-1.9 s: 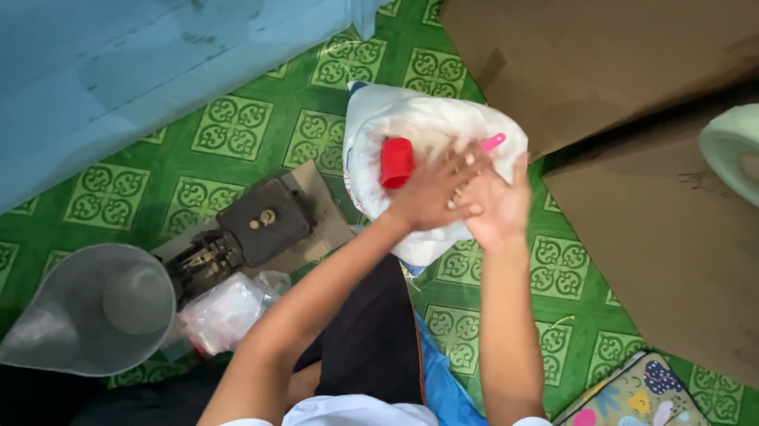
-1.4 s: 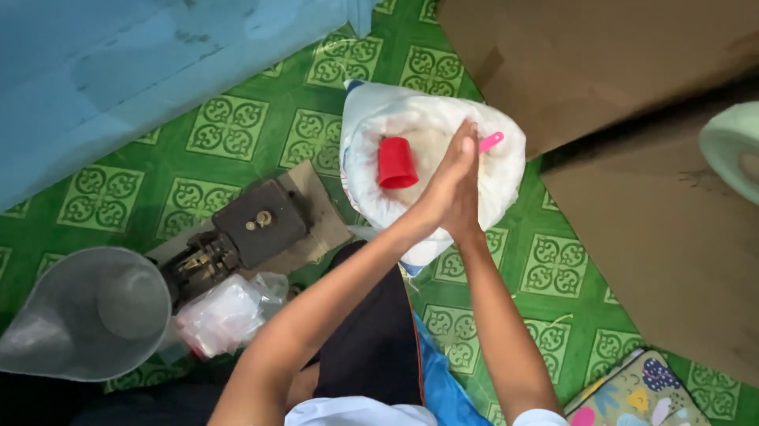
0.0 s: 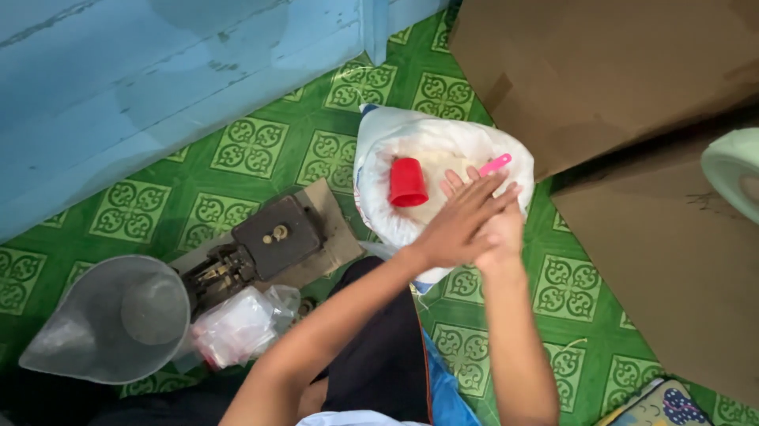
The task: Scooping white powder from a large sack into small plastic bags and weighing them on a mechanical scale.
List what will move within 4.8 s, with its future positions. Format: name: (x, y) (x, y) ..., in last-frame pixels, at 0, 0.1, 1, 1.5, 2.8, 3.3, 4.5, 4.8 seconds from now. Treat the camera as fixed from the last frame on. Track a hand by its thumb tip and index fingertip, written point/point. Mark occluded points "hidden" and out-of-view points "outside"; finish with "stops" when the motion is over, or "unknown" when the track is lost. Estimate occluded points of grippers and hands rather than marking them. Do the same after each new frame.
small clear plastic bag: (376, 250) (376, 250) (376, 250) (376, 250) (376, 250) (356, 268) (368, 268) (366, 267)
left hand: (503, 240)/(516, 188) (482, 233)/(494, 189) (474, 191)/(467, 195) (445, 181)/(438, 177) (349, 301)/(350, 295) (345, 295)/(338, 278) (340, 293)/(348, 273) (339, 289)/(346, 270)
right hand: (536, 181)/(484, 162) (542, 184)/(487, 167) (463, 188)/(457, 183) (466, 185)/(471, 191) (378, 284)/(382, 279) (358, 299)/(346, 286) (414, 217)/(418, 167) (411, 212)/(405, 169)

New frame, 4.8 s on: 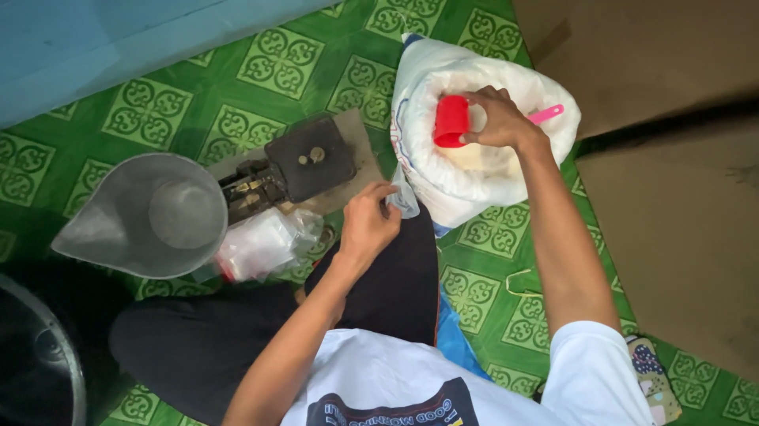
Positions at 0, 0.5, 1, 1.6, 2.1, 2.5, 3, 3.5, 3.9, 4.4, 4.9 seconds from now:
red plastic cup: (452, 122) (488, 114) (491, 115) (506, 122) (522, 112) (529, 108) (523, 109) (533, 99) (532, 92) (537, 90) (551, 108)
small clear plastic bag: (403, 195) (411, 192) (420, 168) (447, 135) (456, 129) (464, 124) (466, 123) (473, 119) (474, 112) (475, 113) (472, 123)
left hand: (391, 206)/(398, 190) (402, 197)/(410, 182) (420, 170)/(427, 155) (448, 144)/(452, 125) (461, 139)/(461, 114) (472, 137)/(469, 105) (486, 136)/(477, 100) (500, 127)/(487, 97) (500, 116)/(496, 91) (489, 125)/(492, 88) (477, 134)/(485, 95)
right hand: (464, 143)/(462, 98) (476, 133)/(510, 102) (482, 134)/(514, 106) (507, 126)/(528, 125) (522, 117)/(555, 109) (524, 120)/(564, 100) (507, 124)/(559, 102) (504, 116)/(571, 94) (495, 110)/(573, 87) (503, 108)/(580, 83) (549, 105)/(582, 107)

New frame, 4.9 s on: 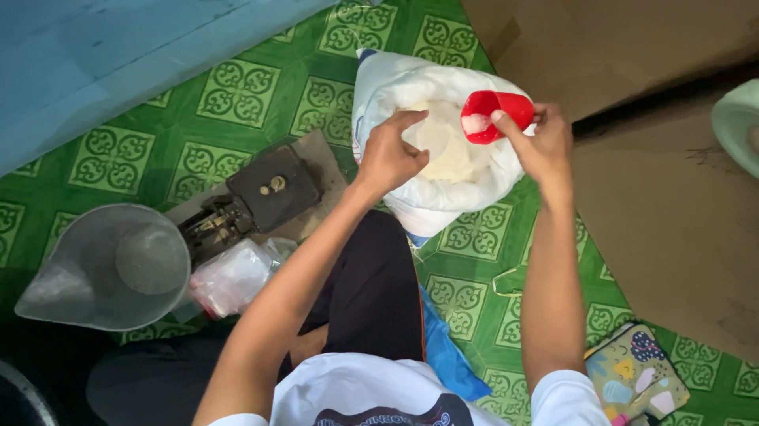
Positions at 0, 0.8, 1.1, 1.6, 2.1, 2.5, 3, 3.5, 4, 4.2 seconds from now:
red plastic cup: (497, 116) (453, 137) (472, 134) (487, 118) (480, 114) (480, 111) (475, 110) (473, 107) (490, 120) (460, 135)
left hand: (423, 153)/(426, 113) (411, 148)/(413, 122) (413, 154)/(419, 117) (427, 149)/(422, 110) (442, 144)/(433, 106) (446, 142)/(436, 104) (449, 133)/(442, 104) (441, 135)/(432, 104) (423, 148)/(421, 107) (419, 148)/(417, 107)
right hand: (491, 115)/(527, 112) (439, 156)/(477, 133) (461, 143)/(489, 138) (486, 121)/(516, 124) (463, 127)/(513, 113) (449, 131)/(513, 108) (445, 133)/(510, 107) (447, 133)/(509, 101) (471, 131)/(517, 121) (443, 155)/(481, 132)

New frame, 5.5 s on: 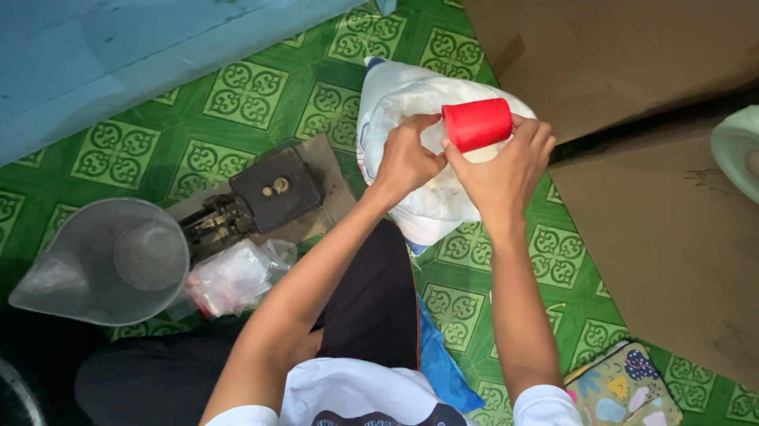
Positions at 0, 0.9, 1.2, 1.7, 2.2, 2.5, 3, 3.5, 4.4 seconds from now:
red plastic cup: (477, 124) (502, 120) (490, 138) (456, 154) (458, 154) (450, 162) stops
left hand: (442, 154)/(437, 117) (435, 156)/(434, 116) (431, 157)/(433, 115) (423, 153)/(423, 109) (421, 156)/(421, 110) (419, 157)/(420, 113) (420, 159)/(422, 114) (424, 158)/(428, 115) (433, 139)/(431, 118)
right hand: (446, 145)/(508, 121) (482, 133)/(534, 125) (471, 151)/(519, 141) (472, 149)/(475, 131) (459, 150)/(471, 151) (458, 144)/(463, 144) (453, 141)/(461, 144) (462, 123)/(468, 146) (455, 139)/(457, 157)

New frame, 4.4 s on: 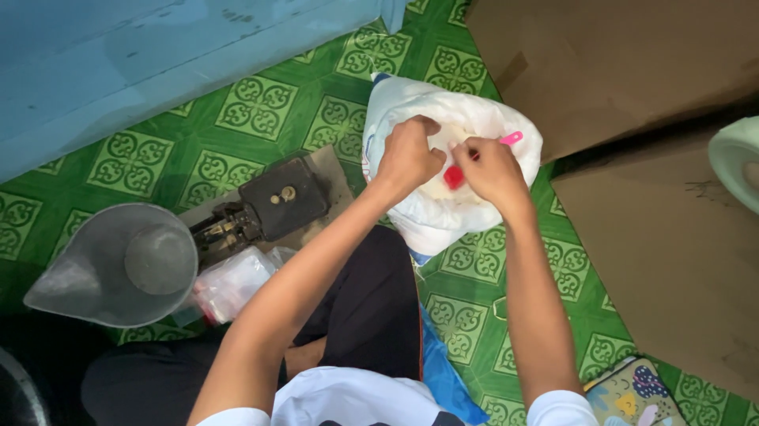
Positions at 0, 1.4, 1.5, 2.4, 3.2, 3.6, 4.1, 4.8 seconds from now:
small clear plastic bag: (447, 142) (420, 135) (408, 134) (136, 245) (201, 239) (173, 257) (177, 259) (181, 252)
left hand: (435, 149)/(433, 130) (409, 151)/(413, 117) (391, 150)/(400, 119) (55, 295)/(56, 254) (157, 274)/(158, 249) (123, 277)/(121, 255) (146, 288)/(134, 275) (152, 285)/(151, 287)
right hand: (457, 150)/(459, 166) (431, 146)/(445, 163) (422, 148)/(437, 166) (108, 253)/(146, 266) (198, 246)/(215, 257) (152, 268)/(176, 266) (156, 266)/(156, 260) (160, 253)/(159, 236)

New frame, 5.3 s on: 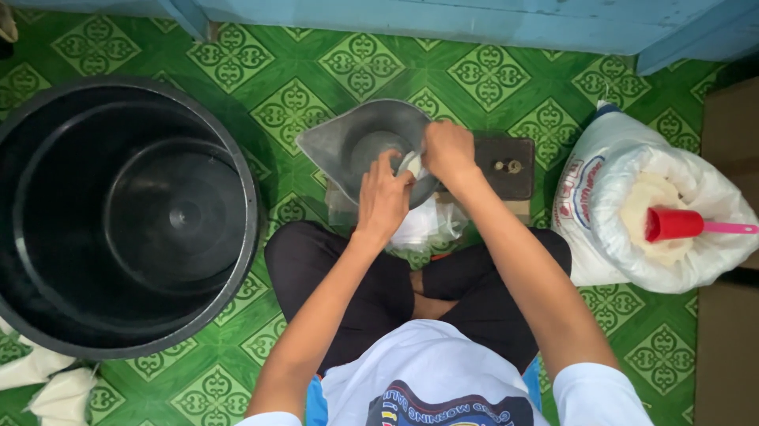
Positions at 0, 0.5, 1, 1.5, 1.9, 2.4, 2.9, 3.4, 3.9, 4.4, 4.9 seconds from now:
red plastic cup: (674, 224) (674, 224) (674, 224) (674, 224) (674, 224) (674, 224) (674, 224) (674, 224) (674, 224) (685, 221) (696, 216)
small clear plastic bag: (413, 164) (426, 165) (425, 164) (421, 164) (421, 160) (430, 164) (409, 166) stops
left hand: (408, 184)/(407, 185) (423, 188)/(423, 192) (433, 189)/(426, 175) (427, 189)/(420, 170) (426, 179)/(421, 175) (426, 170)/(417, 167) (524, 173)/(511, 178) (706, 263)/(723, 238) (694, 238)/(708, 229) (564, 256)/(546, 232) (561, 253)/(543, 232)
right hand: (428, 155)/(433, 145) (450, 158)/(443, 150) (439, 169)/(443, 150) (432, 158)/(431, 151) (435, 158)/(437, 149) (452, 164)/(458, 154) (560, 176)/(541, 187) outside/(752, 223) (680, 239)/(717, 229) (663, 230)/(718, 219) (676, 229)/(736, 211)

